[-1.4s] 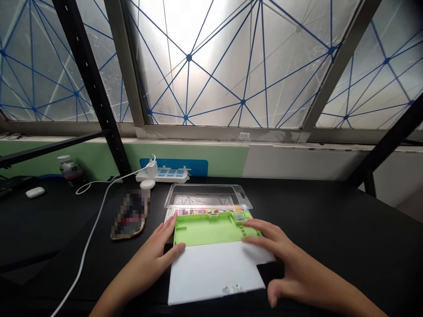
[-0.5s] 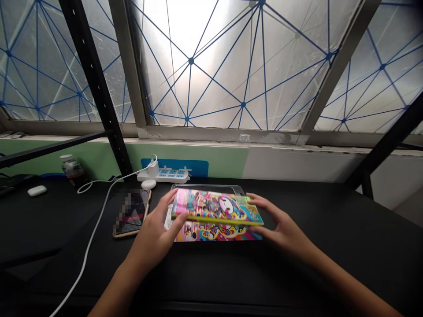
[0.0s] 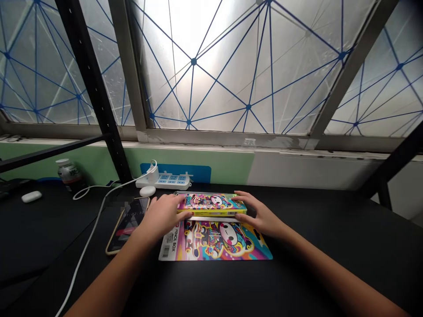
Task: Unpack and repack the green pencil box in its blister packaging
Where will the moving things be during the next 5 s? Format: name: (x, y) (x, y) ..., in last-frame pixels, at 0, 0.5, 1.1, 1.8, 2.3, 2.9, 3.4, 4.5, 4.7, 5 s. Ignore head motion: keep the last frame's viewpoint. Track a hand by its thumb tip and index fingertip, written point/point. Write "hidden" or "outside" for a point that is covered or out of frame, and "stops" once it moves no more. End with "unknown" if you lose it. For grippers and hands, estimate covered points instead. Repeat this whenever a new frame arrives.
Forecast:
green pencil box with cartoon lids: (210, 204) (209, 206) (204, 202) (202, 202) (200, 212) stops
colorful printed backing card: (215, 240) (214, 240) (218, 245) (225, 262) (271, 224) (273, 222) (284, 221) (277, 228) (274, 225) (252, 222)
clear plastic blister tray: (210, 215) (212, 202) (209, 192) (208, 186) (210, 190) (211, 201) (215, 207) (228, 212) (215, 210) (194, 207)
left hand: (191, 210)/(187, 198) (208, 213)/(201, 196) (202, 207)/(195, 194) (197, 206)/(195, 195) (199, 210)/(197, 198) (197, 208)/(200, 201) (200, 212)/(201, 202) (186, 185)/(192, 185) unknown
right hand: (236, 215)/(232, 200) (234, 229)/(229, 227) (219, 265)/(210, 236) (225, 231)/(232, 231) (259, 201)/(272, 212) (242, 201)/(246, 208) (253, 201)/(256, 206) (257, 217)/(254, 207) (252, 216)/(249, 202) (223, 214)/(223, 196)

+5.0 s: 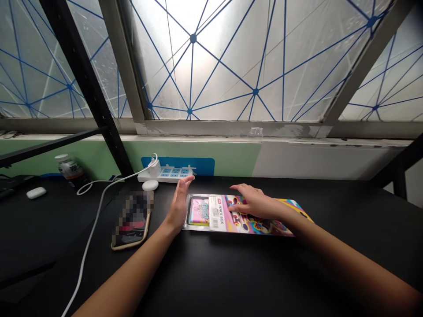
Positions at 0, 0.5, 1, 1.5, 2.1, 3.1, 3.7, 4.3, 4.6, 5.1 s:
green pencil box with cartoon lids: (201, 211) hidden hidden hidden (216, 209) (234, 212) (230, 209) hidden hidden hidden
colorful printed backing card: (259, 216) (233, 214) (233, 215) (230, 206) (215, 224) (230, 209) (226, 200) (224, 210) stops
clear plastic blister tray: (200, 213) hidden hidden hidden (215, 208) (230, 211) (226, 210) hidden hidden hidden
left hand: (180, 180)/(194, 177) (192, 192)/(192, 181) (191, 194)/(187, 181) (188, 179)/(189, 186) (198, 190)/(197, 193) (215, 222)/(216, 189) (210, 214)/(208, 208) (225, 228)/(216, 202) (217, 220)/(207, 193) (216, 216)/(206, 193)
right hand: (228, 208)/(228, 190) (225, 200)/(226, 188) (247, 200)/(250, 203) (250, 196)/(259, 192) (247, 222)/(236, 211) (247, 210)/(248, 193) (249, 214)/(241, 205) (230, 235)/(223, 211) (229, 244)/(220, 209) (240, 250)/(228, 209)

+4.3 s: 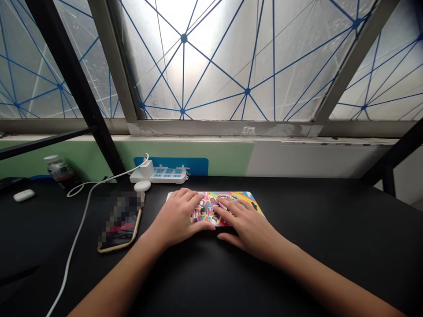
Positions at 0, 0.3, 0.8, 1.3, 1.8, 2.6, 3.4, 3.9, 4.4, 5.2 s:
green pencil box with cartoon lids: hidden hidden hidden (192, 210) (192, 210) (192, 210) (210, 203) (210, 200) (205, 203) (202, 202)
colorful printed backing card: (215, 209) (216, 209) (217, 209) (244, 209) (255, 210) (290, 245) (217, 237) (214, 236) stops
clear plastic blister tray: hidden hidden hidden (185, 214) (189, 215) (197, 211) (214, 205) (217, 202) (210, 204) (210, 204)
left hand: (214, 227)/(207, 201) (207, 219)/(199, 193) (207, 216)/(198, 193) (206, 216)/(199, 192) (198, 208)/(196, 193) (191, 203)/(191, 191) (201, 197)/(200, 192) (201, 197)/(199, 191) (201, 197)/(199, 192) (200, 193)/(197, 186)
right hand: (221, 235)/(214, 210) (219, 243)/(211, 209) (230, 249)/(219, 208) (260, 228)/(253, 207) (217, 227)/(207, 206) (268, 258)/(239, 238) (174, 266)/(172, 237) (200, 214)/(202, 217) (219, 206)/(223, 195) (222, 206)/(227, 194)

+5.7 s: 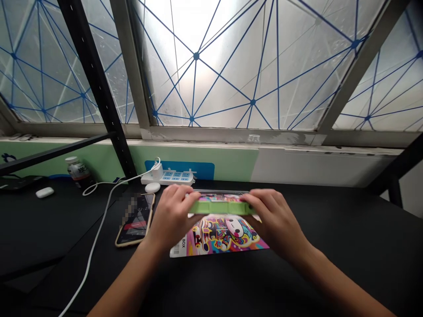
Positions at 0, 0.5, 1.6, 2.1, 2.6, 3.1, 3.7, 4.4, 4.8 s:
green pencil box with cartoon lids: (219, 207) (227, 246) (234, 247) (236, 246) (234, 242) (231, 240) (227, 240) stops
left hand: (203, 210)/(201, 198) (198, 266)/(198, 230) (198, 264)/(194, 229) (197, 259)/(195, 230) (197, 251)/(195, 234) (196, 258)/(190, 226) (196, 257)/(184, 213) (189, 241)/(189, 219) (188, 238)/(189, 221)
right hand: (244, 211)/(241, 202) (262, 262)/(251, 249) (280, 263)/(263, 233) (271, 261)/(264, 235) (269, 239)/(264, 236) (260, 231)/(272, 241) (223, 227)/(223, 226) (253, 291)/(251, 275) (270, 269)/(259, 228)

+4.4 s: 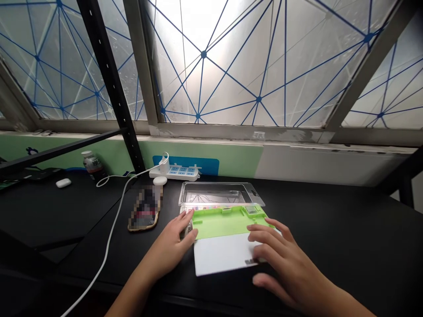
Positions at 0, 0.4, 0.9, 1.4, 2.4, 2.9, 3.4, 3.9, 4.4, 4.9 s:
green pencil box with cartoon lids: (230, 227) (234, 229) (238, 236) (235, 238) (233, 191) (226, 191) (223, 196) (211, 185) stops
colorful printed backing card: (215, 207) (215, 207) (215, 207) (215, 207) (215, 207) (215, 207) (226, 227) (231, 228) (234, 238) (274, 213)
clear plastic blister tray: (221, 194) (221, 194) (221, 194) (221, 194) (221, 194) (221, 194) (221, 196) (214, 188) (208, 189) (209, 193)
left hand: (195, 227)/(194, 209) (194, 224)/(195, 210) (194, 228)/(191, 208) (181, 217)/(188, 208) (207, 194)/(195, 172) (200, 192)/(193, 181) (221, 190)/(215, 181) (217, 187)/(211, 178) (212, 189)/(207, 180) (214, 194)/(214, 186)
right hand: (253, 272)/(251, 258) (270, 256)/(261, 219) (272, 251)/(266, 215) (272, 252)/(263, 223) (259, 206)/(256, 190) (245, 196)/(241, 187) (233, 218)/(228, 207) (225, 249)/(217, 218) (228, 219)/(235, 217) (262, 195)/(271, 206)

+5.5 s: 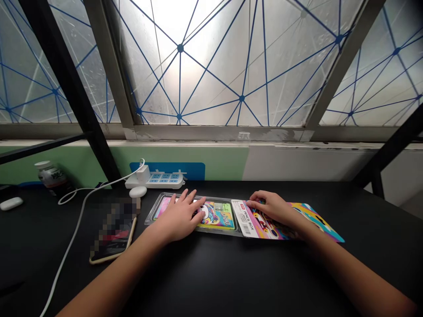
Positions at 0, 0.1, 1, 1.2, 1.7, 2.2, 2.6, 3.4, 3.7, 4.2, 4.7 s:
green pencil box with cartoon lids: (195, 214) (195, 214) (195, 214) (195, 214) (195, 214) hidden hidden (217, 205) (216, 214) (213, 214) (215, 211)
colorful printed backing card: (284, 221) (284, 220) (275, 228) (277, 227) (271, 224) (227, 222) (222, 224) (218, 217) (217, 223) (217, 232) (215, 209)
clear plastic blister tray: (197, 215) (197, 215) (205, 221) (210, 222) (203, 222) hidden hidden (216, 204) (215, 211) (214, 215) (214, 211)
left hand: (205, 211)/(205, 199) (204, 211)/(205, 199) (222, 216)/(222, 204) (214, 201)/(217, 198) (188, 183)/(198, 190) (185, 182)/(194, 187) (204, 206)/(202, 201) (205, 209)/(198, 207) (205, 221)/(204, 208) (210, 231)/(203, 206) (207, 224)/(214, 191)
right hand: (246, 201)/(249, 205) (248, 201)/(251, 205) (234, 204)/(237, 208) (236, 204)/(238, 209) (234, 217)/(234, 204) (181, 213)/(188, 204) (225, 209)/(228, 205) (229, 212)/(235, 212) (228, 219)/(231, 221) (226, 233)/(224, 227) (226, 213)/(229, 189)

